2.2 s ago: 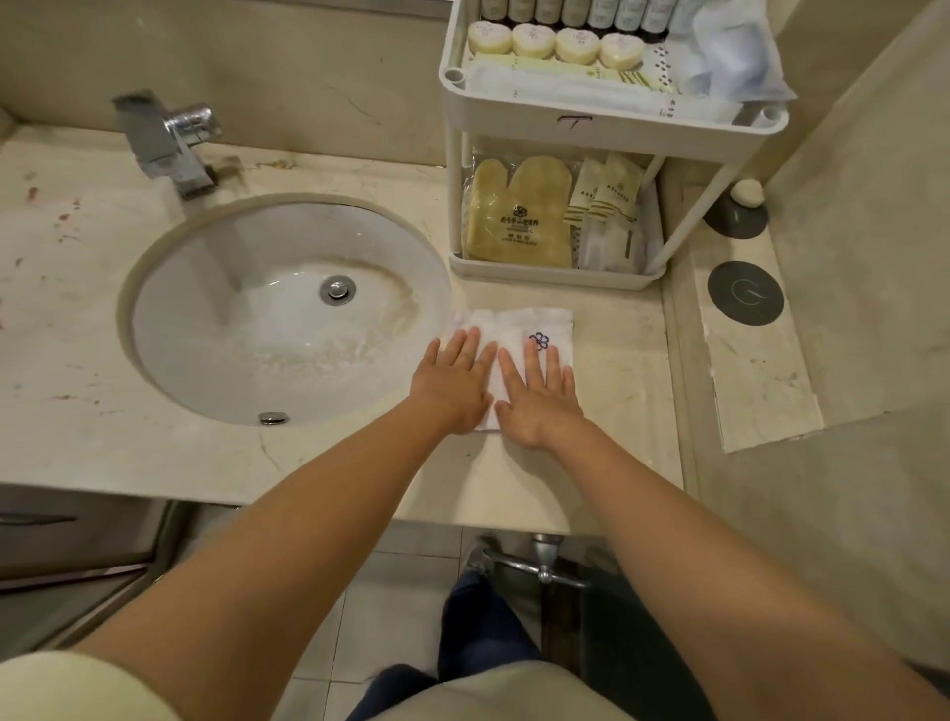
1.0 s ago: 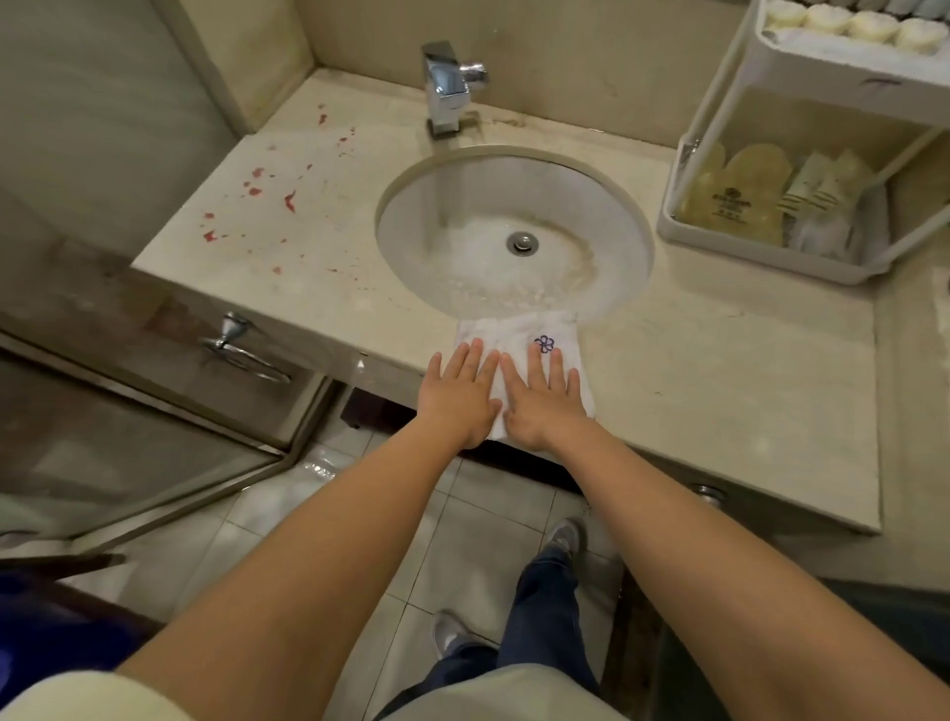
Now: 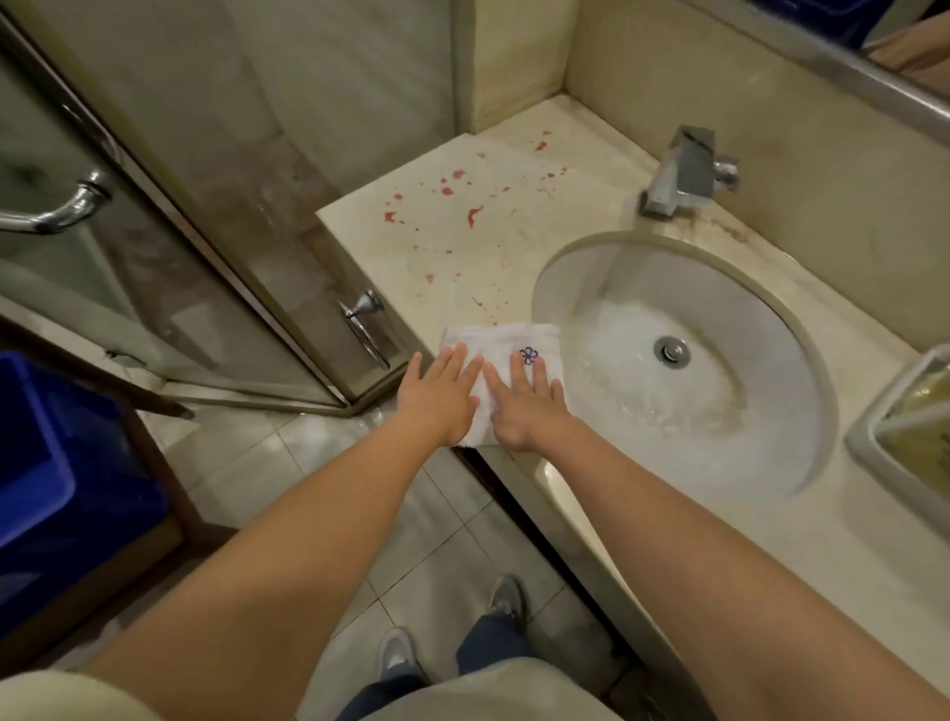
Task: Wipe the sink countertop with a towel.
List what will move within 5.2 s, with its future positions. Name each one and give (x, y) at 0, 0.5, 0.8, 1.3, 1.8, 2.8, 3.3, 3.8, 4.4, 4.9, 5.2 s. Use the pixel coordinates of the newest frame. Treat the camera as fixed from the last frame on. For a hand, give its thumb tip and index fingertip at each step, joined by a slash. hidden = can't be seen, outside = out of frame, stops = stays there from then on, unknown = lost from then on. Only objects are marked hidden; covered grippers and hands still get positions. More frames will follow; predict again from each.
white towel with blue flower: (502, 382) (489, 340) (473, 314) (456, 295) (458, 296) (549, 207) (590, 168) (602, 154) (563, 173) (489, 215) (457, 245)
left hand: (474, 390)/(475, 350) (473, 350)/(462, 310) (458, 326)/(447, 285) (437, 304)/(448, 262) (435, 299)/(463, 260) (528, 210)/(554, 179) (569, 170)/(592, 142) (583, 159)/(605, 129) (541, 180)/(559, 149) (470, 222)/(484, 188) (438, 253)/(453, 213)
right hand: (496, 418)/(490, 359) (497, 366)/(476, 320) (481, 335)/(462, 293) (451, 319)/(457, 276) (435, 319)/(464, 283) (522, 217)/(553, 194) (567, 179)/(594, 155) (578, 157)/(607, 139) (538, 174)/(564, 158) (466, 225)/(491, 197) (438, 259)/(459, 225)

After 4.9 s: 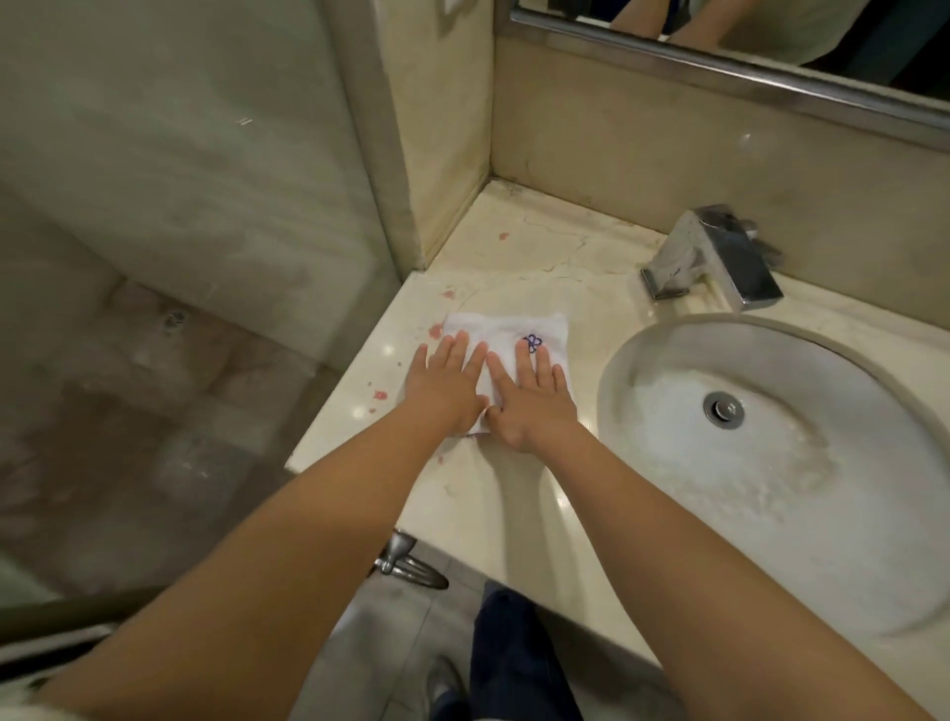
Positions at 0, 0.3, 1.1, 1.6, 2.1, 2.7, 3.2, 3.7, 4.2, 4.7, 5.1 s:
white towel with blue flower: (503, 372) (490, 430) (475, 508) (476, 431) (484, 326) (512, 260) (525, 224) (527, 245) (492, 315) (421, 373) (390, 411)
left hand: (485, 389)/(479, 338) (471, 450)/(464, 390) (458, 530)/(445, 464) (460, 448)/(447, 392) (467, 342)/(458, 295) (492, 273)/(488, 227) (503, 235)/(505, 191) (507, 257)/(506, 215) (469, 330)/(469, 283) (403, 390)/(394, 339) (377, 435)/(357, 383)
right hand: (487, 399)/(495, 349) (480, 463)/(481, 404) (472, 546)/(462, 480) (475, 461)/(465, 405) (481, 349)/(475, 305) (503, 278)/(505, 241) (519, 243)/(519, 206) (517, 265)/(521, 230) (481, 339)/(485, 298) (412, 409)/(411, 353) (390, 448)/(377, 393)

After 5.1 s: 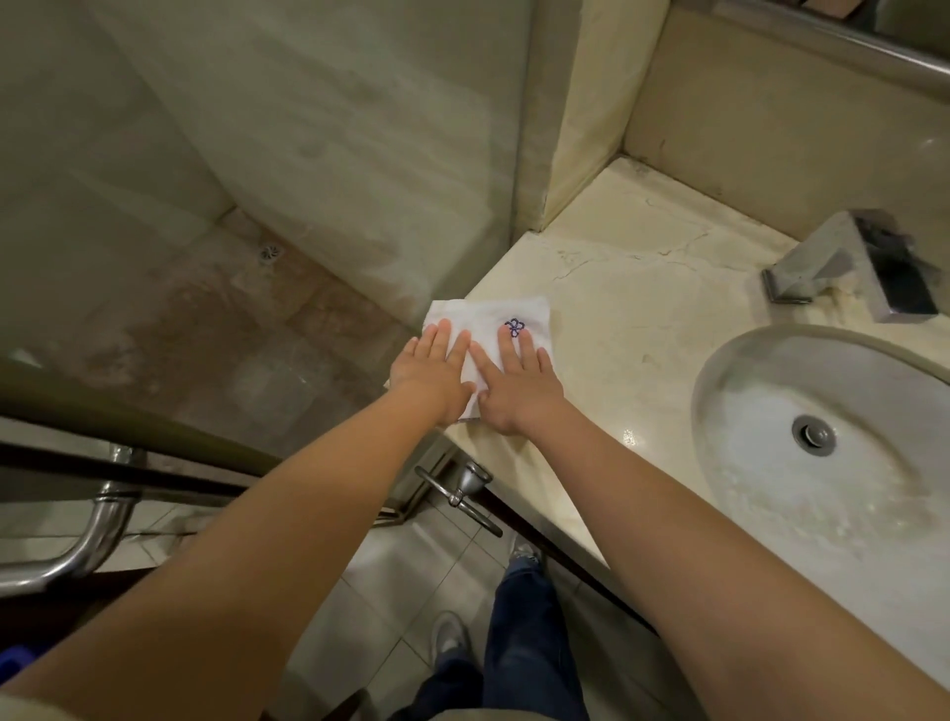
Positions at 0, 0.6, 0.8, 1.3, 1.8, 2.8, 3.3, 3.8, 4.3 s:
white towel with blue flower: (487, 357) (504, 444) (527, 477) (632, 554) (849, 715) outside outside outside outside
left hand: (471, 376)/(461, 324) (489, 452)/(482, 392) (503, 480)/(503, 417) (592, 538)/(600, 470) (774, 670)/(783, 590) outside outside outside outside
right hand: (481, 391)/(477, 337) (506, 465)/(499, 408) (525, 499)/(523, 435) (611, 562)/(620, 498) (795, 700)/(802, 625) outside outside outside outside

